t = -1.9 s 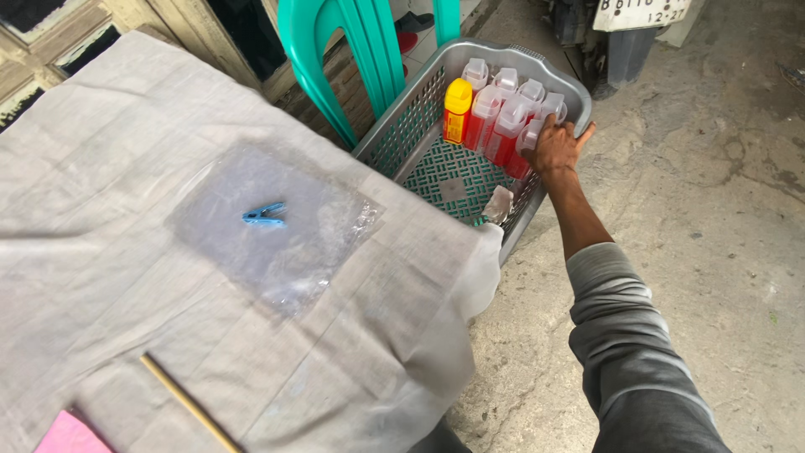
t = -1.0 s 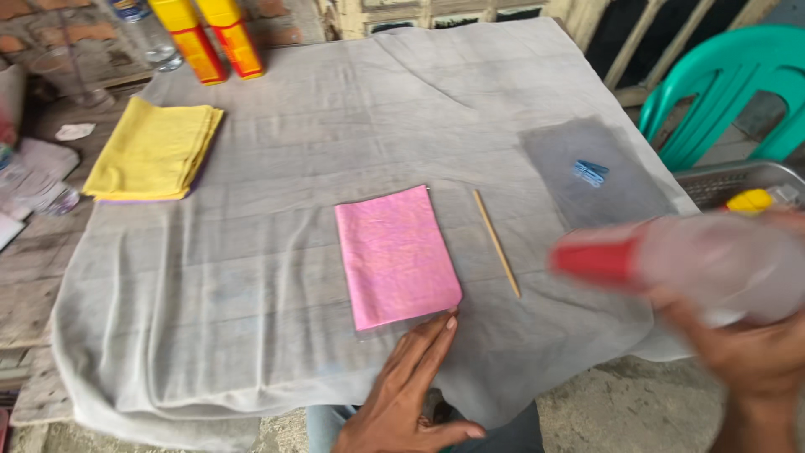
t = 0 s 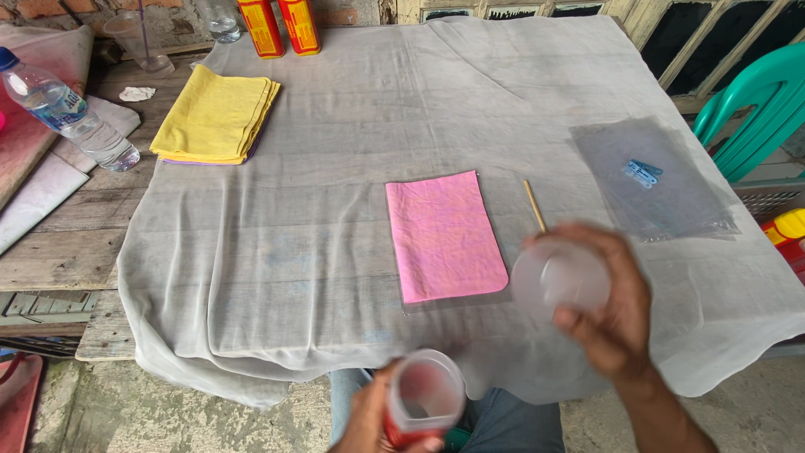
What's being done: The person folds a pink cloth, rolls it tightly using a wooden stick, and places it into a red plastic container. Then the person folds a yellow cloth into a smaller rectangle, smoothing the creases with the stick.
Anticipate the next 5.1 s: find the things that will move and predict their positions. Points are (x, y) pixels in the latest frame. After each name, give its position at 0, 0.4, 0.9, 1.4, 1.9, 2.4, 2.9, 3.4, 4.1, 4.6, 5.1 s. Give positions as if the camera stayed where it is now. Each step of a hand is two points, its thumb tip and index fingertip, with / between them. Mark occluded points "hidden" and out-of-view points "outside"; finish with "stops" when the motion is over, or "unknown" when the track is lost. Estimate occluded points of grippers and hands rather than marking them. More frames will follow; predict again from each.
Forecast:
red-labelled plastic container: (421, 405) (345, 148) (350, 151) (339, 132) (338, 135) (343, 134) (343, 127) (350, 128) stops
clear plastic lid: (561, 279) (529, 154) (511, 158) stops
pink cloth with clear plastic wrap: (444, 238) (444, 238) (444, 238) (444, 238) (444, 238) (444, 238) (444, 238) (444, 238) (444, 238) (448, 236) (456, 259)
left hand: (436, 438)/(405, 354) (354, 170)/(330, 132) (364, 170)/(344, 142) (355, 165)/(332, 124) (354, 182)/(343, 146) (354, 181)/(347, 148) (354, 180)/(345, 140) (351, 182)/(297, 124) (418, 331)/(425, 287) (417, 329)/(423, 304) (420, 342)/(424, 318)
right hand: (556, 313)/(559, 233) (523, 168)/(548, 135) (511, 180)/(523, 157) (513, 185)/(524, 135) (515, 187)/(525, 136) (515, 188)/(526, 137) (514, 188)/(527, 136) (514, 188)/(527, 136) (516, 220)/(516, 181) (502, 302)/(491, 282) (503, 343)/(497, 311)

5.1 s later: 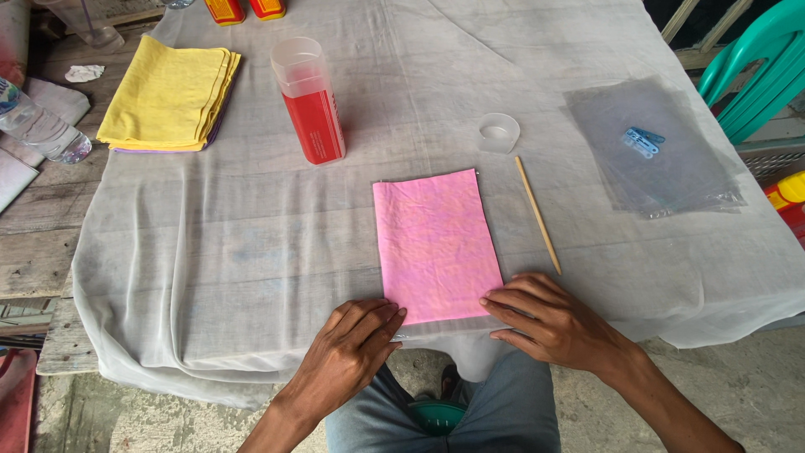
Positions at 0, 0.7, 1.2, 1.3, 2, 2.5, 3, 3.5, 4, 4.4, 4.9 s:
wooden stick: (538, 214) (538, 214) (538, 214) (538, 214) (538, 214) (538, 214) (538, 214) (538, 214) (538, 214) (560, 183) (414, 277)
left hand: (400, 339)/(404, 314) (401, 337)/(407, 333) (408, 324)/(412, 316) (407, 323)/(411, 312) (390, 295)/(389, 276) (375, 308)/(387, 278) (386, 304)/(379, 276) (382, 320)/(411, 298) (419, 334)/(411, 304) (422, 340)/(415, 312) (424, 339)/(417, 306)
right hand: (489, 335)/(483, 303) (492, 328)/(489, 314) (497, 315)/(494, 301) (494, 329)/(490, 301) (486, 281)/(493, 292) (487, 275)/(512, 287) (489, 280)/(507, 265) (488, 277)/(513, 261) (547, 248)/(575, 242) (604, 248)/(608, 248) (465, 359)/(446, 328)

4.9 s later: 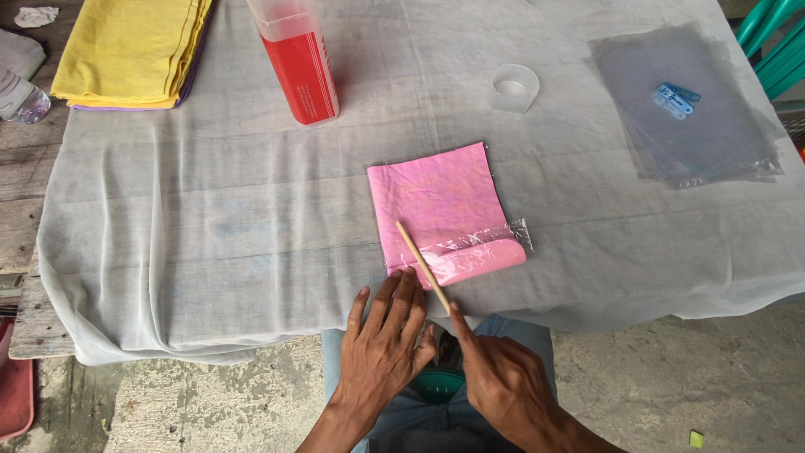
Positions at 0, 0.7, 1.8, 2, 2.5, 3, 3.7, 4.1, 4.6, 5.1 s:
wooden stick: (426, 272) (485, 259) (577, 207) (589, 191) stops
left hand: (428, 322)/(421, 286) (431, 330)/(425, 279) (419, 300)/(429, 271) (414, 296)/(422, 267) (415, 294)/(420, 265) (402, 297)/(412, 266) (392, 239)/(381, 224) (395, 235)/(379, 224) (402, 244)/(422, 219) (432, 301)/(431, 241)
right hand: (472, 342)/(453, 311) (531, 338)/(503, 299) (566, 249)/(552, 231) (547, 260)/(543, 230) (506, 277)/(478, 263) (504, 274)/(495, 249) (492, 225)/(497, 235) (493, 231)/(497, 220) (495, 238)/(465, 234) (492, 289)/(468, 245)

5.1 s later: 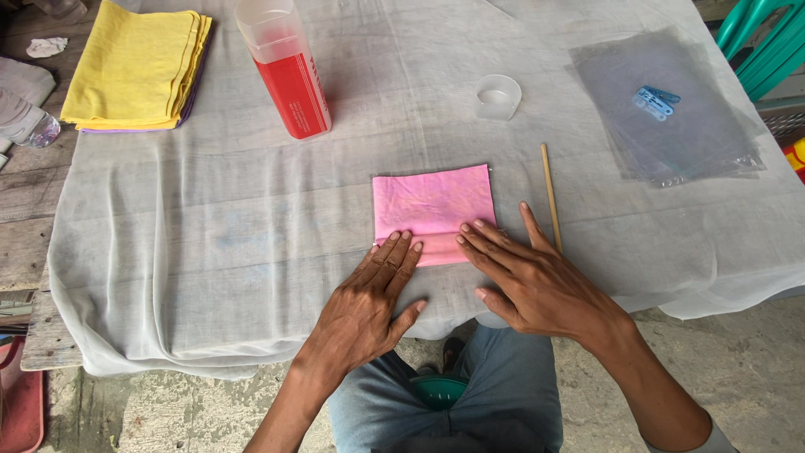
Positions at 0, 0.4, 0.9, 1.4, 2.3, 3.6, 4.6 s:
wooden stick: (552, 204) (552, 204) (565, 173) (437, 276) (495, 261) (534, 195) (528, 166)
left hand: (424, 303)/(421, 246) (441, 322)/(423, 250) (466, 340)/(429, 261) (468, 343)/(423, 261) (462, 341)/(427, 261) (403, 287)/(406, 277) (384, 243)/(377, 225)
right hand: (480, 290)/(456, 248) (511, 256)/(510, 225) (586, 234)/(590, 232) (488, 342)/(456, 308) (542, 337)/(513, 293) (549, 243)/(551, 231) (480, 218)/(479, 215)

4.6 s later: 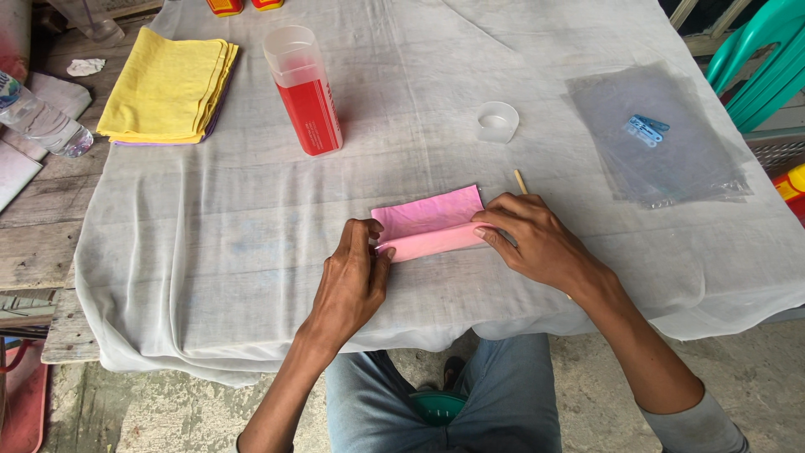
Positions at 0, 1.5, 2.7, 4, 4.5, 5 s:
wooden stick: (522, 184) (553, 215) (432, 248) (537, 201) (526, 178) (526, 178)
left hand: (387, 253)/(381, 235) (430, 296)/(410, 237) (427, 301)/(410, 233) (398, 266)/(409, 241) (398, 259)/(405, 251) (375, 225)/(384, 220)
right hand: (478, 232)/(477, 229) (579, 261)/(579, 256) (478, 311)/(451, 273) (552, 244)/(552, 231) (477, 250)/(469, 232) (457, 194)/(459, 201)

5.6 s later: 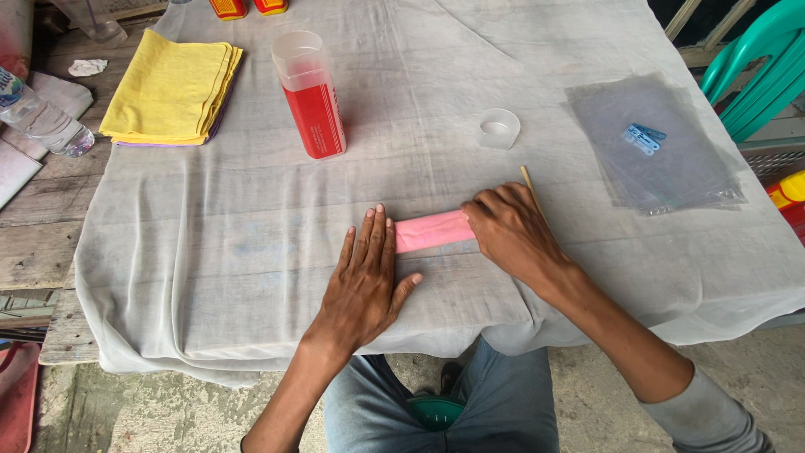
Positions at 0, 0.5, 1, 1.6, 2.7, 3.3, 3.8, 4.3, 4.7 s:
pink cloth with clear plastic wrap: (429, 232) (439, 237) (438, 237) (437, 235) (438, 237) (440, 234) (436, 220) (431, 210) (452, 200)
wooden stick: (530, 184) (530, 184) (546, 198) (417, 249) (484, 238) (537, 212) (537, 237) stops
left hand: (421, 274)/(391, 224) (441, 307)/(406, 232) (439, 305)/(405, 231) (439, 313)/(402, 228) (412, 309)/(404, 230) (408, 258)/(403, 228) (394, 247)/(401, 233) (389, 231)/(389, 232) (328, 129)/(254, 84)
right hand: (469, 217)/(468, 217) (498, 224)/(497, 209) (573, 237)/(578, 243) (456, 313)/(436, 281) (518, 306)/(497, 273) (561, 260)/(559, 243) (483, 243)/(479, 179) (470, 226)/(457, 195) (483, 195)/(475, 185)

